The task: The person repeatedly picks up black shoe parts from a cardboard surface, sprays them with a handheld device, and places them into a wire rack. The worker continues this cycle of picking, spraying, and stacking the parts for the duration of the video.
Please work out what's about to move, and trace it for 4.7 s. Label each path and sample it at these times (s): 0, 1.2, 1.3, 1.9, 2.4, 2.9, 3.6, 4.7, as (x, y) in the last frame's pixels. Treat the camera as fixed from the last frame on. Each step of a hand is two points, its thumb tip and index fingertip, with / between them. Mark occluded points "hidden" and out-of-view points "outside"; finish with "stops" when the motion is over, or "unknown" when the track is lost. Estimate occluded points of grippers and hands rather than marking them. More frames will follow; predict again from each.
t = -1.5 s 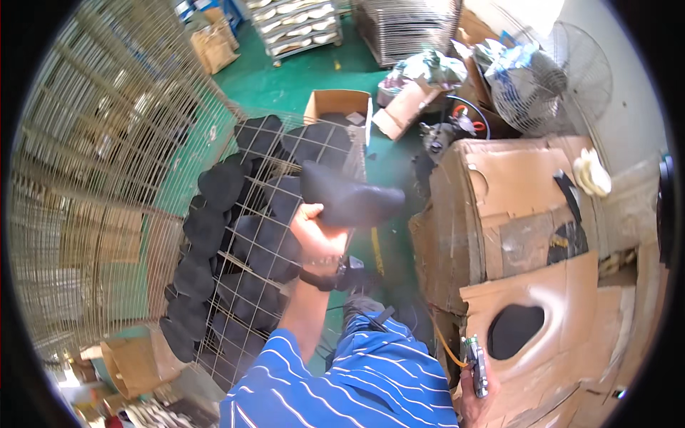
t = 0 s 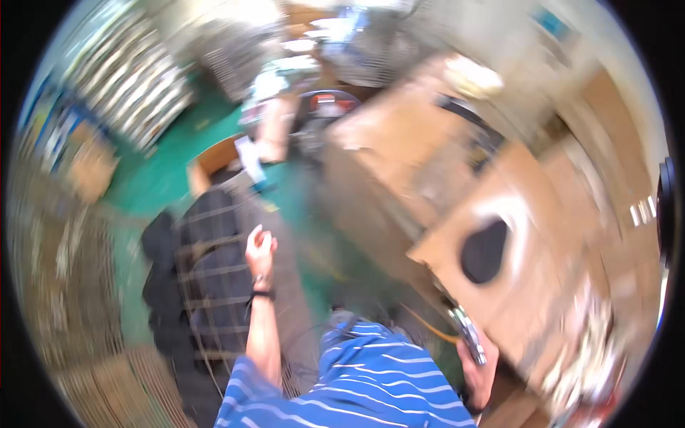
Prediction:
metal spray gun: (467, 333) (502, 333) (488, 324) (407, 303) (488, 338) (511, 374) (520, 368) (512, 380)
black saddle-shaped cover: (484, 253) (484, 253) (484, 253) (484, 253) (484, 253) (484, 253) (484, 253) (503, 260)
left hand: (268, 236)/(260, 228) (354, 309)/(351, 306) (360, 315)/(359, 311) (337, 317)/(336, 314) (323, 319)/(324, 314) (353, 287)/(352, 286) (340, 300)/(339, 300) (460, 250)/(463, 243)
right hand: (459, 345)/(470, 322) (493, 338)/(494, 334) (482, 334)/(483, 327) (408, 317)/(402, 297) (478, 347)/(494, 323) (502, 381)/(522, 362) (510, 373)/(530, 358) (504, 386)/(521, 370)

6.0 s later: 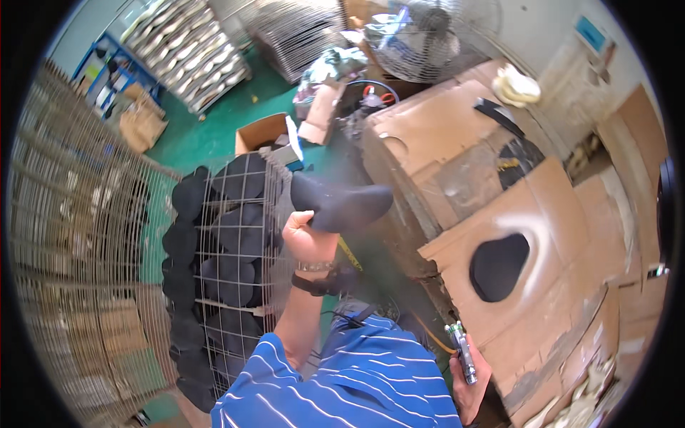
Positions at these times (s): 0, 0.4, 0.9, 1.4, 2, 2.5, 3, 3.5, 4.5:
metal spray gun: (462, 352) (423, 326) (416, 326) (445, 354) (489, 406) (496, 407) (488, 418) outside outside
black saddle-shaped cover: (339, 204) (233, 168) (233, 180) (233, 178) (238, 180) stops
black saddle-shaped cover: (498, 267) (498, 267) (498, 267) (498, 267) (498, 267) (498, 267) (498, 267) (498, 267) (515, 276)
left hand: (306, 210)/(315, 196) (212, 171)/(211, 172) (232, 200)/(214, 203) (240, 197)/(219, 193) (353, 262)/(353, 254) (335, 276)/(337, 273) (347, 272)/(347, 268) (404, 267)/(407, 263) (508, 251)/(508, 247)
right hand: (454, 361)/(466, 337) (417, 336)/(427, 310) (409, 335)/(419, 310) (433, 362)/(454, 337) (478, 409)/(504, 396) (485, 410)/(511, 400) (477, 419)/(504, 409) outside outside/(489, 427)

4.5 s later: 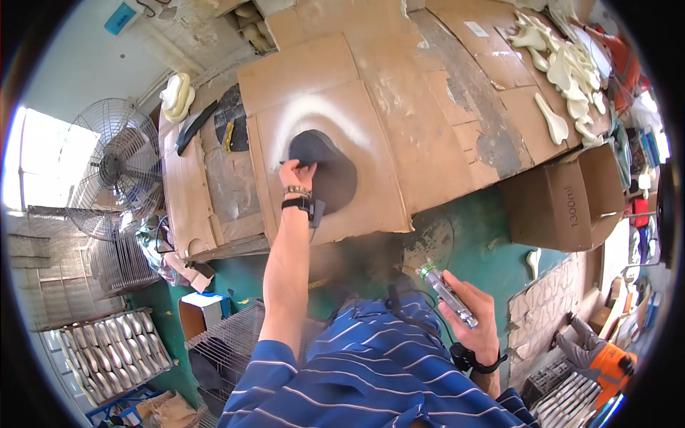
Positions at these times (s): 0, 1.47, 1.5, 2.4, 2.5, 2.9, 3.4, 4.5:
metal spray gun: (448, 295) (290, 336) (291, 334) (405, 222) (413, 230) (403, 221) (409, 246) (458, 256)
black saddle-shaped cover: (319, 159) (246, 386) (248, 385) (247, 368) stops
left hand: (296, 160)/(295, 157) (263, 397)/(264, 405) (266, 392)/(269, 404) (258, 305)/(241, 305) (264, 289)/(246, 286) (293, 284)/(277, 276) (300, 302)/(286, 297) (313, 191)/(305, 186)
right hand: (443, 307)/(448, 272) (299, 347)/(279, 327) (300, 345)/(282, 325) (403, 235)/(398, 202) (411, 243)/(406, 210) (403, 235)/(399, 201) (408, 258)/(404, 226) (456, 271)/(458, 233)

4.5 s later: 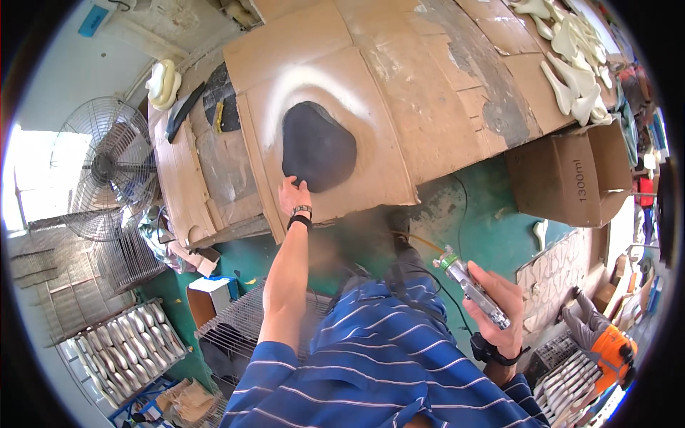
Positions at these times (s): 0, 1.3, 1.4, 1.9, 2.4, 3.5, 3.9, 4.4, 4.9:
metal spray gun: (472, 289) (379, 309) (365, 318) (302, 354) (307, 321) (401, 234) (398, 230) (398, 241) (415, 262)
black saddle-shaped cover: (318, 148) (185, 258) (194, 306) (268, 399) (306, 377) (297, 368) stops
left hand: (304, 184)/(295, 179) (187, 306)/(178, 292) (200, 350)/(189, 334) (288, 417)/(281, 417) (323, 391)/(314, 398) (262, 303)/(256, 295) (291, 282)/(292, 278) (303, 292)/(304, 288) (307, 263)/(307, 257)
right hand: (468, 303)/(474, 263) (387, 321)/(365, 294) (374, 328)/(347, 303) (314, 361)/(285, 345) (316, 329)/(293, 312) (399, 246)/(392, 214) (398, 243)/(395, 211) (398, 253)/(395, 223) (415, 271)/(408, 239)

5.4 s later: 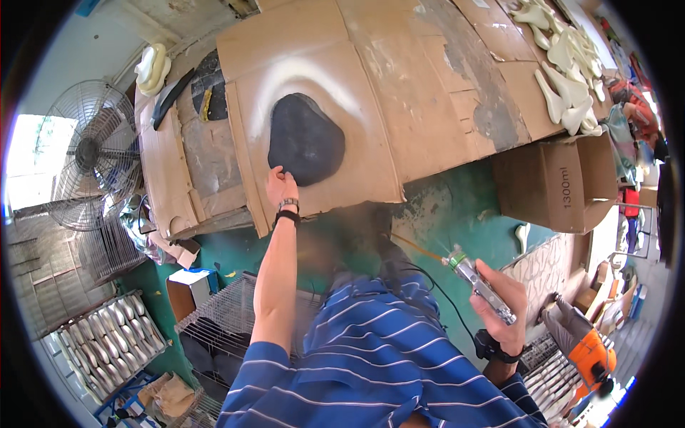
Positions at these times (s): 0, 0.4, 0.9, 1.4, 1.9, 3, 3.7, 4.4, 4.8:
metal spray gun: (479, 286) (486, 265) (477, 247) (410, 292) (309, 322) (346, 214) (367, 162) (360, 198) (395, 201)
black saddle-shaped cover: (306, 140) (310, 137) (284, 111) (196, 302) (257, 409) (306, 376) stops
left hand: (288, 174)/(281, 171) (283, 172)/(274, 167) (244, 127)/(244, 116) (204, 326)/(193, 306) (285, 425)/(274, 422) (303, 377)/(301, 388) (293, 273)/(292, 267) (278, 239)/(278, 235) (286, 250)/(288, 249)
right hand: (474, 301)/(480, 262) (482, 280)/(489, 241) (474, 261)/(477, 222) (418, 304)/(403, 278) (317, 330)/(290, 312) (356, 227)/(331, 200) (368, 176)/(360, 141) (362, 208)/(356, 176) (391, 216)/(389, 183)

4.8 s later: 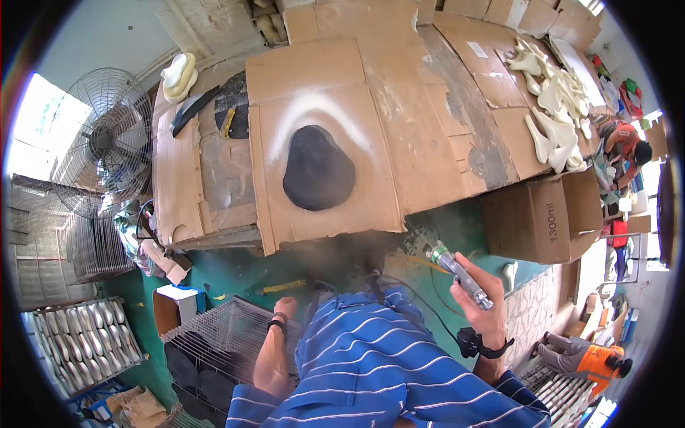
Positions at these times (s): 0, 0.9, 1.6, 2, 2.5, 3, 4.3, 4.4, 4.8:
metal spray gun: (459, 275) (475, 293) (464, 275) (426, 271) (367, 330) (327, 385) (477, 263) (469, 282) (464, 262)
black saddle-shaped cover: (318, 169) (337, 165) (322, 129) (222, 375) outside outside hidden hidden hidden
left hand: (293, 301)/(295, 300) (298, 203)/(291, 199) (244, 167)/(247, 156) (238, 329)/(234, 317) outside outside (292, 375)/(271, 376) (295, 369)/(275, 368) (289, 350)/(273, 344)
right hand: (453, 290)/(456, 258) (469, 306)/(476, 271) (461, 290)/(465, 254) (434, 280)/(417, 259) (381, 337)/(357, 325) (339, 387)/(314, 383) (472, 278)/(467, 243) (468, 293)/(460, 259) (459, 274)/(461, 235)

